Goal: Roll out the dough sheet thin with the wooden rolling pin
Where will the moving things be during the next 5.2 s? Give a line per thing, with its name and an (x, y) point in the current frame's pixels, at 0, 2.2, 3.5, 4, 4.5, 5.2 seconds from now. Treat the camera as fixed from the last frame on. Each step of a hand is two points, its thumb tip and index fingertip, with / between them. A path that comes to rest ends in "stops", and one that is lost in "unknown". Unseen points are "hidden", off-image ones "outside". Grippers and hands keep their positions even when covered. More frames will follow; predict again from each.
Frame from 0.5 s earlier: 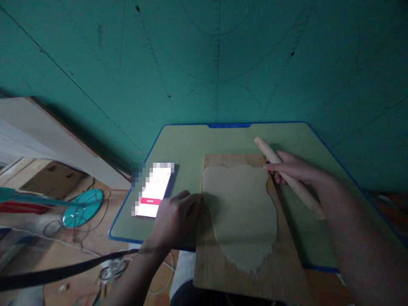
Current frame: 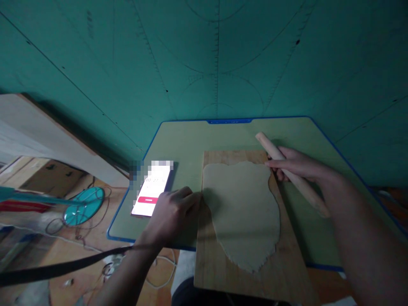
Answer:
left hand: (196, 198)/(199, 203) (196, 198)/(200, 201) (188, 206)/(200, 201) (182, 206)/(184, 206) (153, 239)/(161, 248) (201, 181)/(206, 167)

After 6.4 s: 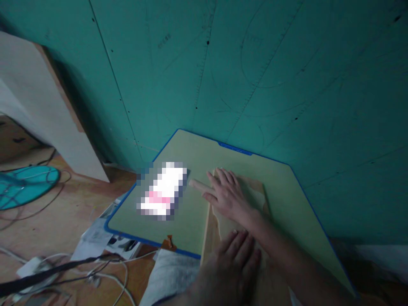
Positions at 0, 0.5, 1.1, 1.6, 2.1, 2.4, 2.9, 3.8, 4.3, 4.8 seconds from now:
wooden rolling pin: (222, 197) (218, 197) (218, 195) (215, 194) (242, 191) (239, 190) (236, 194) (217, 196) (216, 195) (230, 194)
left hand: (258, 281)/(261, 250) (260, 282)/(261, 252) (264, 291)/(261, 252) (264, 304)/(263, 256) (230, 246)/(222, 211) (218, 219)/(210, 195) (215, 242)/(215, 217) (215, 249)/(222, 225) (215, 246)/(221, 223) (212, 240)/(216, 217)
right hand: (202, 194)/(206, 174) (203, 188)/(205, 169) (203, 182)/(207, 164) (199, 193)/(199, 177) (234, 188)/(227, 172) (232, 189)/(229, 185) (230, 194)/(225, 188) (200, 193)/(201, 176) (197, 189)/(202, 170) (220, 190)/(222, 173)

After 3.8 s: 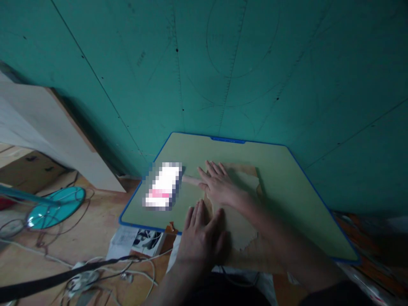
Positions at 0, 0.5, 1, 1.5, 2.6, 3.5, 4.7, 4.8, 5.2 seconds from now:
wooden rolling pin: (214, 186) (213, 186) (227, 183) (247, 181) (267, 184) (271, 185) (268, 188) stops
left hand: (218, 233)/(221, 211) (218, 230)/(220, 209) (213, 225)/(214, 204) (208, 202)/(209, 188) (208, 204)/(207, 190) (209, 207)/(207, 189) (204, 199)/(203, 184) stops
right hand: (197, 185)/(197, 171) (195, 183)/(198, 166) (217, 180)/(217, 165) (238, 181)/(232, 170) (256, 170)/(255, 175) (258, 171)/(262, 172) (253, 177)/(259, 174) stops

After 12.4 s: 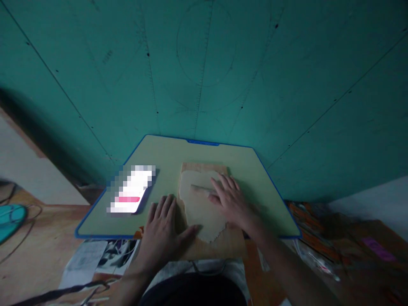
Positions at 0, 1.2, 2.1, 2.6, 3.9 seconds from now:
wooden rolling pin: (220, 194) (217, 198) (213, 203) (219, 197) (208, 209)
left hand: (195, 225)/(179, 199) (176, 215)/(174, 203) (173, 212)/(178, 202) (192, 216)/(186, 191) (180, 204)/(182, 193)
right hand: (209, 191)/(211, 177) (226, 212)/(217, 196) (217, 217)/(201, 200) (221, 203)/(216, 187) (210, 212)/(207, 193)

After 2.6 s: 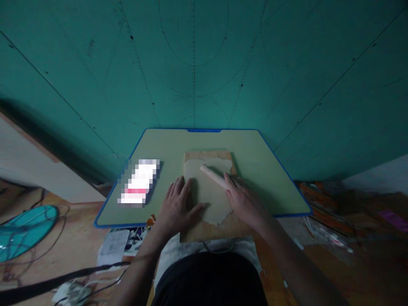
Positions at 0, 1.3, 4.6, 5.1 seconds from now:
wooden rolling pin: (224, 184) (215, 195) (220, 169) (220, 170)
left hand: (199, 203)/(191, 180) (187, 193)/(188, 183) unknown
right hand: (228, 189)/(221, 174) (217, 198)/(212, 180) (214, 172)/(214, 165) (214, 171)/(211, 165)

